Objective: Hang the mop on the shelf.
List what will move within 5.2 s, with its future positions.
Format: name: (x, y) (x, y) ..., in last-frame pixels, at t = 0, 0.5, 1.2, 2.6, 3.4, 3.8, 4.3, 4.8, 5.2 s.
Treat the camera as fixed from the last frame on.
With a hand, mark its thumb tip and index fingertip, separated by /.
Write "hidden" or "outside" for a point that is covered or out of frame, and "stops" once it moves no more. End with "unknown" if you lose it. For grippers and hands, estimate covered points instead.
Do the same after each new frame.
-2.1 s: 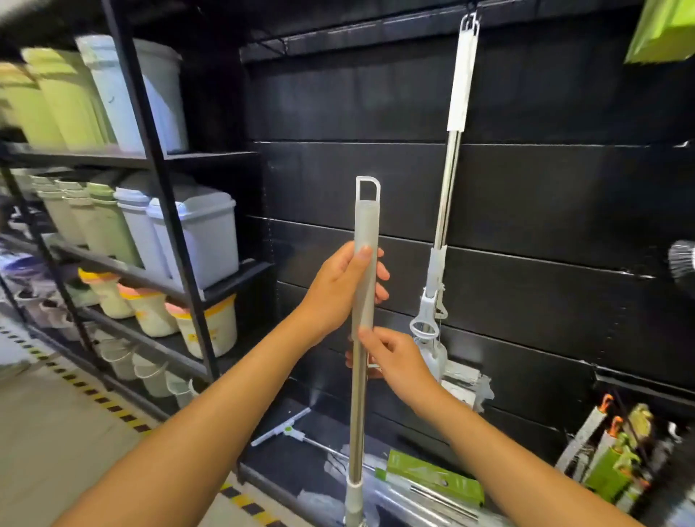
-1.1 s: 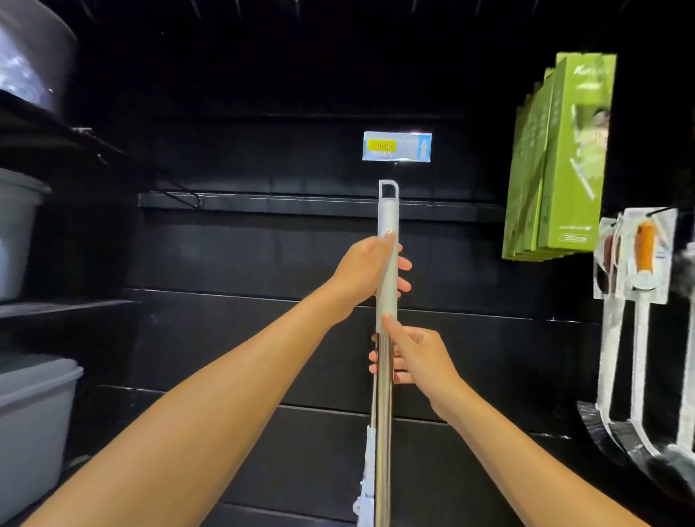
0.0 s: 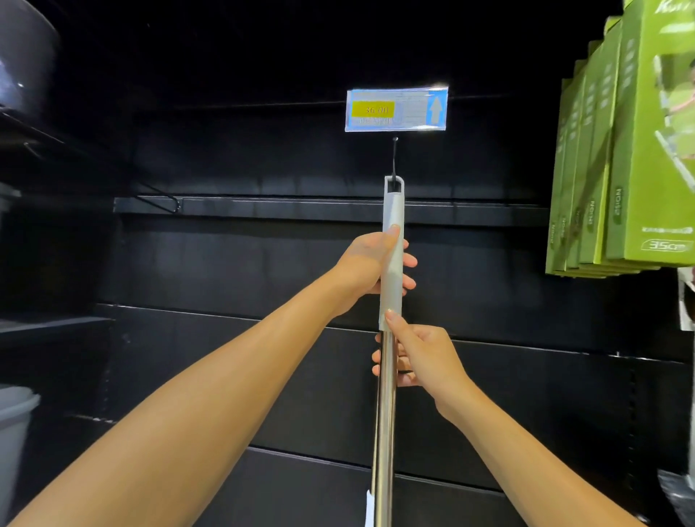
white sponge mop with steel handle: (386, 456) (389, 426) (382, 443) (397, 485) stops
left hand: (394, 227)/(406, 246) (402, 245)/(406, 260) (390, 280)/(395, 290) unknown
right hand: (387, 313)/(376, 337) (391, 313)/(382, 333) (384, 337)/(378, 341) unknown

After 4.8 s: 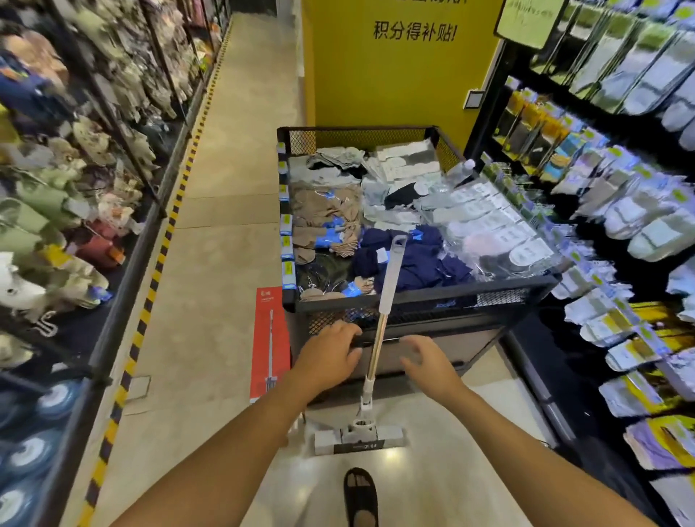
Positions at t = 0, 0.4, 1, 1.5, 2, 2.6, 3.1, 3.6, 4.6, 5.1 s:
white sponge mop with steel handle: (375, 359) (375, 356) (370, 356) (342, 407) outside outside hidden hidden hidden hidden
left hand: (359, 350)/(359, 332) (406, 263)/(387, 260) (391, 262)/(391, 279) (332, 312)/(338, 323) outside unknown
right hand: (402, 362)/(402, 342) (408, 318)/(407, 306) (400, 325)/(392, 310) (338, 379)/(327, 374) outside unknown

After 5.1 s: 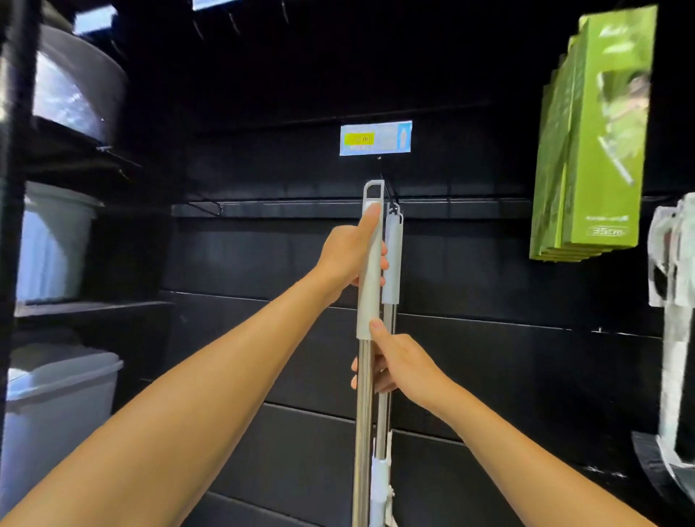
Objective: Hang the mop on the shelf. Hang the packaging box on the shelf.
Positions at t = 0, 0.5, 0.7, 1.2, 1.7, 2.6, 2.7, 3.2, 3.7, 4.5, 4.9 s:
white sponge mop with steel handle: (362, 473) (369, 421) (372, 409) (379, 386) (381, 388) (378, 426) (378, 431) (378, 423) (385, 432) hidden hidden
left hand: (380, 204)/(386, 250) (382, 170)/(389, 214) (384, 179)/(388, 219) (391, 202)/(395, 238) (390, 215)/(395, 247) (374, 293)/(383, 308) (372, 313)/(382, 325) (377, 472)/(383, 470) outside unknown
right hand: (372, 318)/(353, 363) (377, 277)/(360, 318) (379, 279)/(363, 319) (385, 286)/(376, 317) (385, 291)/(376, 318) (379, 342)/(371, 355) (379, 359)/(374, 366) (392, 521)/(391, 503) outside unknown

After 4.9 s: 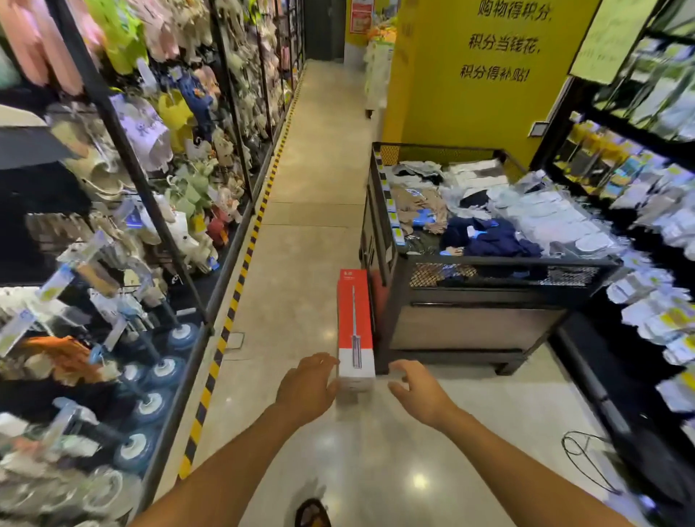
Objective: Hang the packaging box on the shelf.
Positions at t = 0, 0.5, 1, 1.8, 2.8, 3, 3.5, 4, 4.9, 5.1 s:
red and white mop packaging box: (354, 321) (354, 321) (354, 321) (353, 315) (349, 304) (343, 303) (336, 272) (299, 266) outside outside
left hand: (339, 378)/(337, 358) (343, 317)/(341, 308) (346, 305)/(343, 302) (356, 342)/(344, 350) (343, 321)/(338, 323) (338, 319)/(332, 324) (335, 301)/(318, 305) (301, 284)/(280, 302) outside outside
right hand: (390, 387)/(391, 370) (380, 322)/(379, 314) (379, 318)/(380, 312) (364, 360)/(368, 354) (363, 331)/(367, 331) (359, 314)/(361, 319) (346, 254)/(339, 269) (313, 239)/(309, 254) outside outside

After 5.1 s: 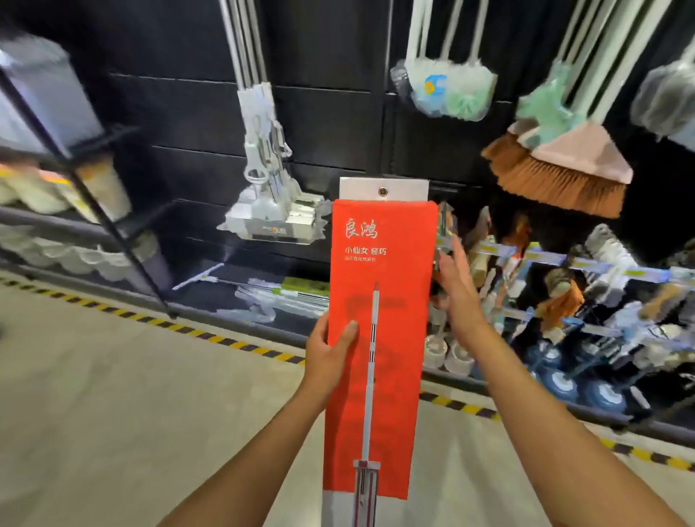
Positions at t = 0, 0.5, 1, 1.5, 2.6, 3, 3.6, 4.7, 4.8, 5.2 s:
red and white mop packaging box: (375, 359) (220, 299) (123, 257) (45, 222) (23, 54) outside outside outside outside outside
left hand: (351, 321)/(344, 313) (198, 295)/(197, 289) (87, 248)/(90, 255) (17, 214)/(30, 224) outside/(13, 22) outside outside outside outside outside
right hand: (425, 249)/(439, 229) (204, 187)/(235, 162) (87, 169)/(107, 149) (7, 143)/(32, 132) outside outside outside outside outside outside

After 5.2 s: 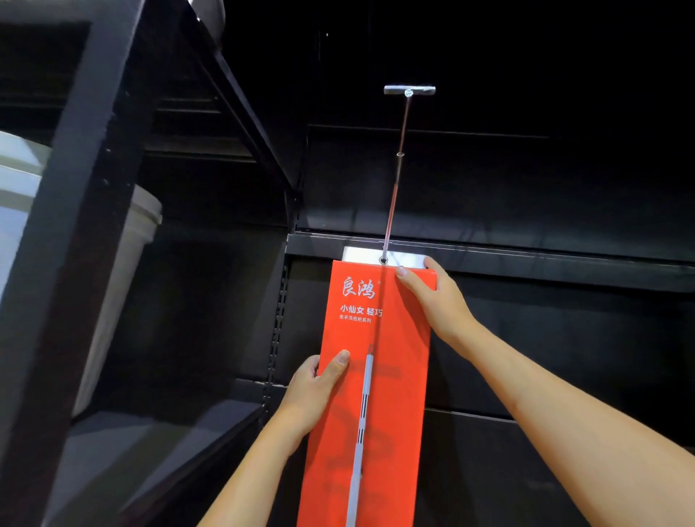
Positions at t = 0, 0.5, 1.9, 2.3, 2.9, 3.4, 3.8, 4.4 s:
red and white mop packaging box: (367, 413) (362, 430) hidden hidden hidden hidden hidden hidden
left hand: (351, 351)/(345, 365) (353, 365)/(342, 362) unknown
right hand: (396, 266)/(420, 255) (392, 297)/(405, 282) unknown

